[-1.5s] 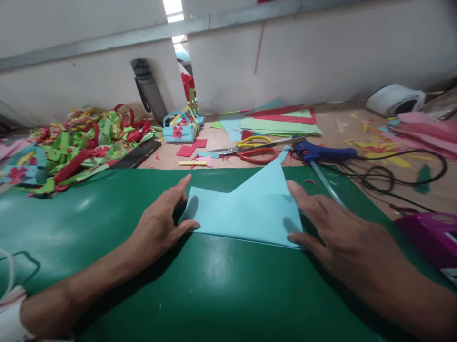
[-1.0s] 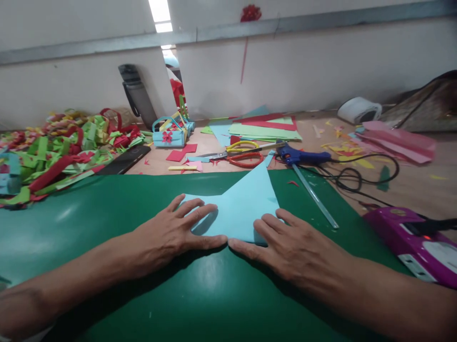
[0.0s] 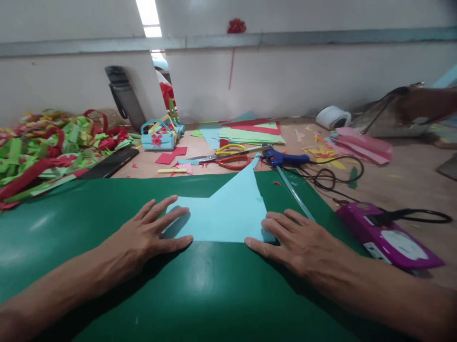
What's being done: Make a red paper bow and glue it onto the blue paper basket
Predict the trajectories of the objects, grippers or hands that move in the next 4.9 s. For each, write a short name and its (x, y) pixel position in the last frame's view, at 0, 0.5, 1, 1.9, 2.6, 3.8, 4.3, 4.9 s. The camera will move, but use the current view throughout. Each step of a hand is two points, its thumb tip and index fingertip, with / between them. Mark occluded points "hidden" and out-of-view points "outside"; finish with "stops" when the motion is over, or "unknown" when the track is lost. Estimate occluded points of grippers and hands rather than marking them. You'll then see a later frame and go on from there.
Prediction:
utility knife: (247, 150) (247, 150) (247, 150) (247, 150) (247, 150) hidden (279, 196) (268, 204)
left hand: (161, 240)/(195, 240) (138, 249)/(166, 241) (163, 247)/(182, 228) (146, 266)/(162, 236) (260, 301)/(270, 231) (239, 298)/(250, 243) (236, 262)/(250, 231) unknown
right hand: (277, 246)/(247, 243) (301, 251)/(268, 243) (295, 246)/(270, 234) (285, 272)/(278, 245) (265, 261)/(253, 219) (250, 162)/(250, 151) (302, 200)/(281, 201) (295, 210)/(289, 212)

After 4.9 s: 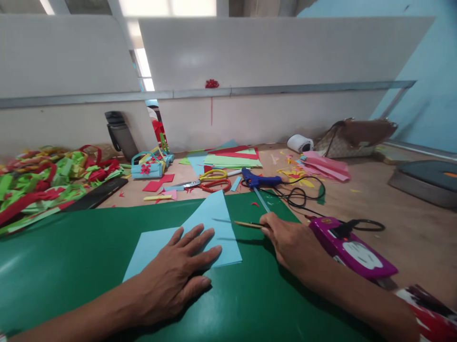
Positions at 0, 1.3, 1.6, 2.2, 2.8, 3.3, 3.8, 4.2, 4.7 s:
utility knife: (246, 224) (248, 224) (249, 237) (257, 254) (260, 261) (259, 262) (257, 263) (251, 264) (248, 265)
right hand: (265, 227)/(261, 230) (270, 228)/(258, 226) (274, 240)/(259, 238) (284, 255)/(270, 259) (289, 263)/(276, 270) (289, 265)/(275, 272) (285, 265)/(269, 269) (281, 268)/(262, 268) (273, 271)/(257, 269)

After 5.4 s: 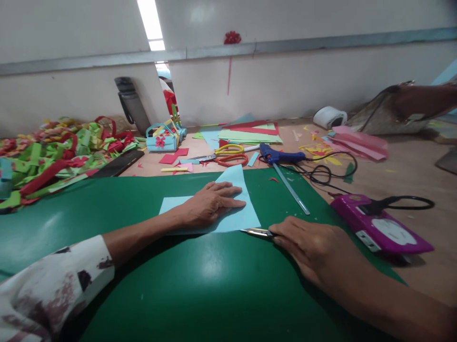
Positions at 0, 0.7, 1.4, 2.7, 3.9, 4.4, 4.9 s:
utility knife: (261, 233) (251, 235) (238, 235) (234, 233) (208, 233) (194, 233) (178, 245)
left hand: (233, 209)/(247, 206) (234, 208)/(246, 207) (235, 208)/(246, 206) (203, 212)/(218, 206) stops
right hand: (279, 235)/(271, 238) (270, 238)/(265, 244) (258, 236)/(251, 241) (251, 236)/(243, 236) (225, 234)/(221, 238) (212, 232)/(210, 238) (201, 243)/(199, 253)

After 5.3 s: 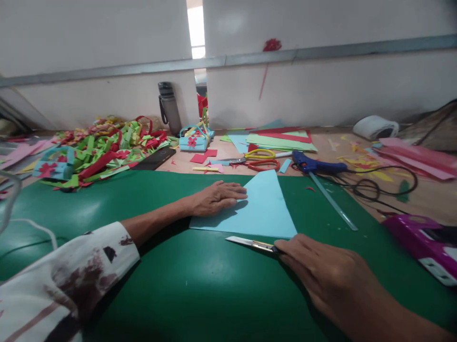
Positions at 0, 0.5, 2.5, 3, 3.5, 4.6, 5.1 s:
light blue pointed paper sheet: (253, 209) (258, 212) (266, 211) (260, 214) (251, 216) (250, 227) (257, 225)
utility knife: (261, 246) (284, 237) hidden hidden hidden (248, 159) (324, 240)
left hand: (239, 202)/(251, 200) (243, 196)/(246, 181) (245, 191)/(227, 185) (237, 194)/(234, 192) (232, 203)/(237, 199) (238, 212)/(238, 206) (245, 209)/(249, 205)
right hand: (291, 254)/(276, 255) (313, 246)/(296, 242) unknown

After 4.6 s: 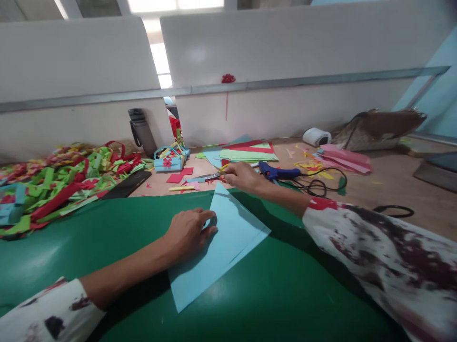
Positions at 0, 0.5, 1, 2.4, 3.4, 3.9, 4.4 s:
light blue pointed paper sheet: (223, 241) (227, 238) (228, 237) (223, 230) (218, 237) (227, 236) (235, 246)
utility knife: (218, 175) (285, 240) (268, 255) (216, 283) (242, 215) (256, 208) (257, 206)
left hand: (214, 228)/(214, 221) (219, 224)/(223, 218) (220, 227)/(223, 223) (222, 240)/(226, 231) (198, 205)/(202, 202) (211, 246)/(205, 231) (210, 216)/(202, 215)
right hand: (219, 178)/(222, 179) (304, 242)/(291, 242) (291, 254)/(279, 255) (243, 272)/(225, 278) (257, 226)/(240, 222) (258, 212)/(247, 209) (258, 210)/(249, 206)

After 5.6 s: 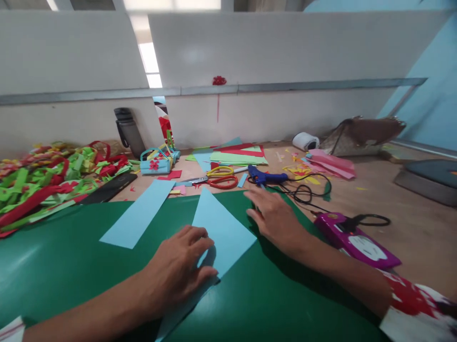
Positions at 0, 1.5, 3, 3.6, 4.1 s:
light blue pointed paper sheet: (216, 242) (215, 243) (208, 250) (208, 252) (206, 253)
utility knife: (246, 190) (258, 208) (255, 200) (254, 198) (258, 204)
left hand: (215, 268)/(216, 251) (221, 264)/(213, 259) (225, 246)/(228, 244) (229, 227)/(240, 224) (242, 252)/(232, 234)
right hand: (250, 209)/(242, 197) (258, 237)/(258, 242) (252, 226)/(242, 225) (251, 221)/(240, 213) (258, 232)/(254, 237)

